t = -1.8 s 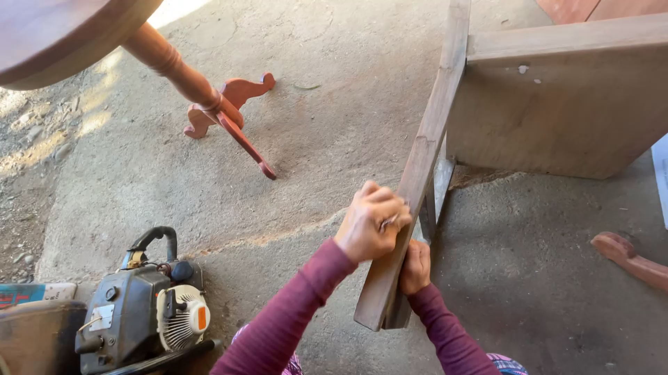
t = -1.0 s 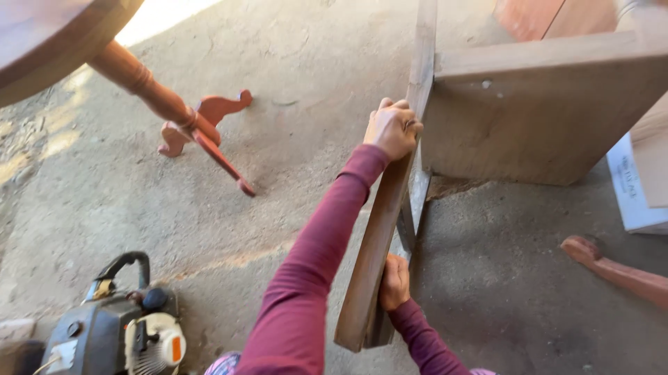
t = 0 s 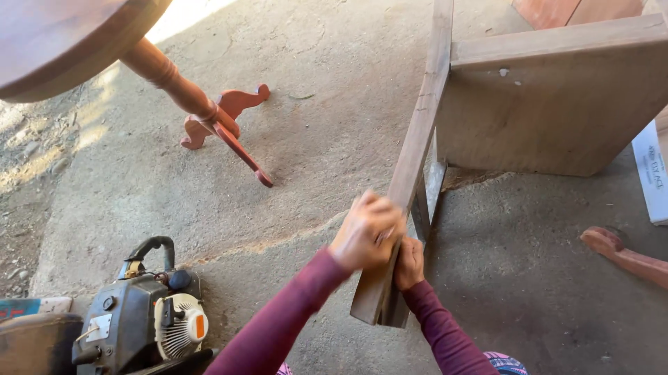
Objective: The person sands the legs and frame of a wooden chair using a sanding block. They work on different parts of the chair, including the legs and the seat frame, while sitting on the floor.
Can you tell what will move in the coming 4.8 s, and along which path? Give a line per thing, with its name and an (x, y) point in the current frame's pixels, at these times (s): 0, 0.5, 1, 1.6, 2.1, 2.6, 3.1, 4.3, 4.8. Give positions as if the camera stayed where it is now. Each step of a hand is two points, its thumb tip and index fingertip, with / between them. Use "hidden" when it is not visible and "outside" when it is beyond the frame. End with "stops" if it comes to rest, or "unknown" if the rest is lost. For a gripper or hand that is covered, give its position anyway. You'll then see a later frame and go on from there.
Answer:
folded reddish-brown sandpaper: (384, 234) (380, 266) (375, 250) (371, 258) (379, 239) (393, 200) (396, 180) (388, 227) (387, 206)
left hand: (398, 234)/(400, 236) (394, 261)/(397, 260) (387, 250)/(390, 250) (389, 255)/(388, 252) (391, 242)/(388, 244) (401, 196)/(392, 204) (405, 181)/(398, 188) (398, 219)/(393, 224) (395, 208)/(391, 211)

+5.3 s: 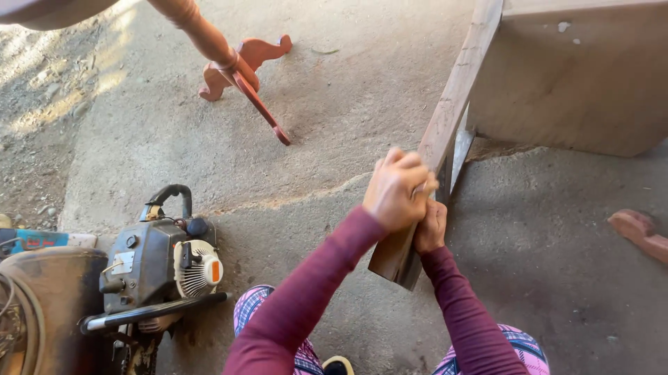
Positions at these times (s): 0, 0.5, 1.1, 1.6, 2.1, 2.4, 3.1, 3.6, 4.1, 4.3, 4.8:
wooden chair: (520, 81) (516, 84) (510, 87) (519, 94) (506, 104) (481, 99) (450, 99) (454, 99) (440, 99) (460, 95) (499, 123)
folded reddish-brown sandpaper: (420, 190) (405, 219) (409, 196) (356, 165) (350, 241) (344, 233) (305, 204) (282, 194) (370, 154) (381, 154) (354, 210)
left hand: (427, 188)/(429, 189) (412, 220)/(409, 218) (420, 195)/(416, 196) (379, 165)/(377, 162) (374, 228)/(388, 221) (364, 232)/(380, 219) (318, 209)/(341, 193) (296, 191)/(304, 178) (378, 155)/(377, 153) (390, 155)/(390, 151) (369, 209)/(368, 192)
right hand: (430, 195)/(408, 204) (425, 198)/(403, 206) (417, 196)/(398, 209) (417, 190)/(400, 198) (414, 194)/(394, 206) (407, 191)/(386, 197) (379, 180)/(362, 177) (379, 176)/(381, 187) (449, 152)/(456, 155) (477, 123)/(485, 119) (509, 116)/(528, 67)

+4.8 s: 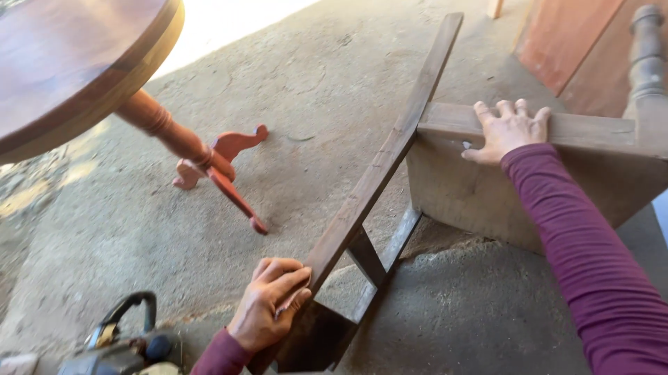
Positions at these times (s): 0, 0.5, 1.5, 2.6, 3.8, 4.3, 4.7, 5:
wooden chair: (449, 177) (435, 164) (434, 151) (436, 151) (430, 153) (436, 155) stops
folded reddish-brown sandpaper: (291, 297) (279, 280) (389, 141) (411, 108) (387, 140) (382, 139) (349, 193) (359, 185)
left hand: (308, 293)/(307, 273) (299, 275)/(300, 261) (396, 141)/(400, 138) (418, 110)/(415, 114) (399, 134)/(398, 134) (391, 140)/(393, 135) (360, 185)/(363, 182) (372, 177)/(372, 177)
right hand: (466, 155)/(482, 102) (455, 149)/(473, 91) (447, 147)/(479, 98) (451, 145)/(479, 97) (446, 146)/(476, 100) (449, 148)/(481, 103) stops

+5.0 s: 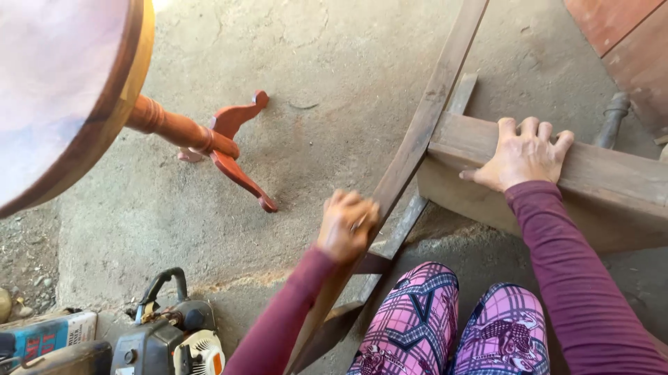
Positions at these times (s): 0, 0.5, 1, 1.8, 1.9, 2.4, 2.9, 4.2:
wooden chair: (449, 185) (448, 180) (446, 182) (440, 179) (440, 183) (443, 180) (438, 179) (442, 174)
folded reddish-brown sandpaper: (360, 222) (367, 195) (368, 193) (350, 241) (356, 234) (360, 237) (373, 209) (404, 144)
left hand: (375, 214)/(375, 213) (379, 190)/(380, 189) (377, 194)/(378, 187) (363, 235)/(365, 230) (364, 228)/(369, 224) (372, 227)/(374, 224) (381, 208)/(384, 207) (414, 141)/(406, 146)

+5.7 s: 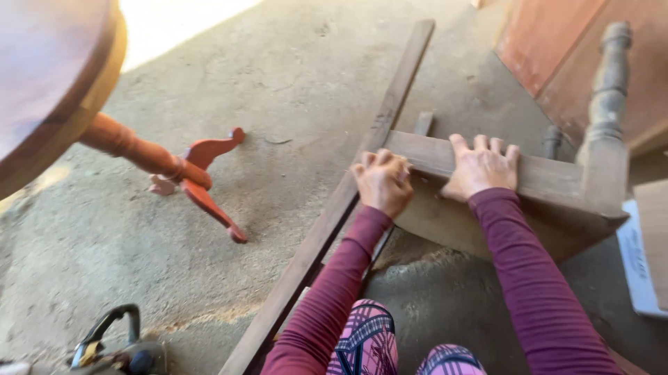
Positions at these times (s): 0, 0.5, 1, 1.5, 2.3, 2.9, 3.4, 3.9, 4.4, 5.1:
wooden chair: (426, 203) (422, 198) (426, 197) (432, 191) (410, 192) (435, 193) (432, 193) (420, 187) (434, 191) (423, 194)
folded reddish-brown sandpaper: (401, 179) (397, 140) (338, 231) (284, 311) (308, 235) (317, 262) (312, 256) (277, 302) (296, 298) (341, 218)
left hand: (395, 171)/(403, 166) (402, 146)/(401, 153) (351, 231)/(349, 234) (302, 297)/(301, 298) (318, 232)/(318, 231) (328, 263)/(327, 255) (321, 253)/(323, 249) (284, 296)/(288, 297) (302, 295)/(305, 292) (346, 220)/(348, 218)
right hand: (445, 191)/(457, 135) (449, 191)/(473, 129) (448, 180)/(483, 123) (463, 170)/(501, 125) (438, 178)/(482, 123) (461, 170)/(490, 136) (458, 168)/(495, 131) (445, 175)/(494, 132) (458, 176)/(501, 140) (447, 182)/(499, 130)

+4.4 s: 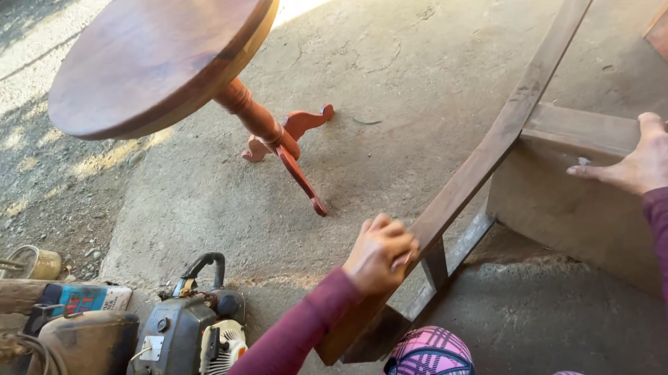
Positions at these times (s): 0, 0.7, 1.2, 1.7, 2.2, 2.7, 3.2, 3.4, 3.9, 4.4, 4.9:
wooden chair: (534, 187) (524, 187) (519, 185) (524, 183) (522, 184) (520, 187) (520, 181) (519, 182) (516, 182) (517, 182) (524, 184)
folded reddish-brown sandpaper: (402, 259) (451, 190) (454, 184) (447, 192) (429, 227) (417, 242) (436, 212) (417, 223) (393, 271) (411, 245) (440, 195)
left hand: (408, 257)/(412, 254) (457, 193)/(458, 191) (459, 183)/(459, 184) (453, 192)/(454, 193) (442, 228)/(450, 214) (433, 244)/(436, 231) (449, 210)/(447, 207) (419, 222)/(425, 225) (410, 261)/(414, 252) (420, 239)/(423, 241) (448, 192)/(449, 194)
right hand: (569, 171)/(625, 138) (558, 176)/(629, 124) (551, 173)/(621, 123) (556, 177)/(626, 126) (551, 171)/(622, 124) (555, 173)/(622, 122) (554, 170)/(621, 122) (551, 172)/(617, 125) (550, 173)/(615, 125) (550, 172)/(616, 124) (560, 174)/(626, 125)

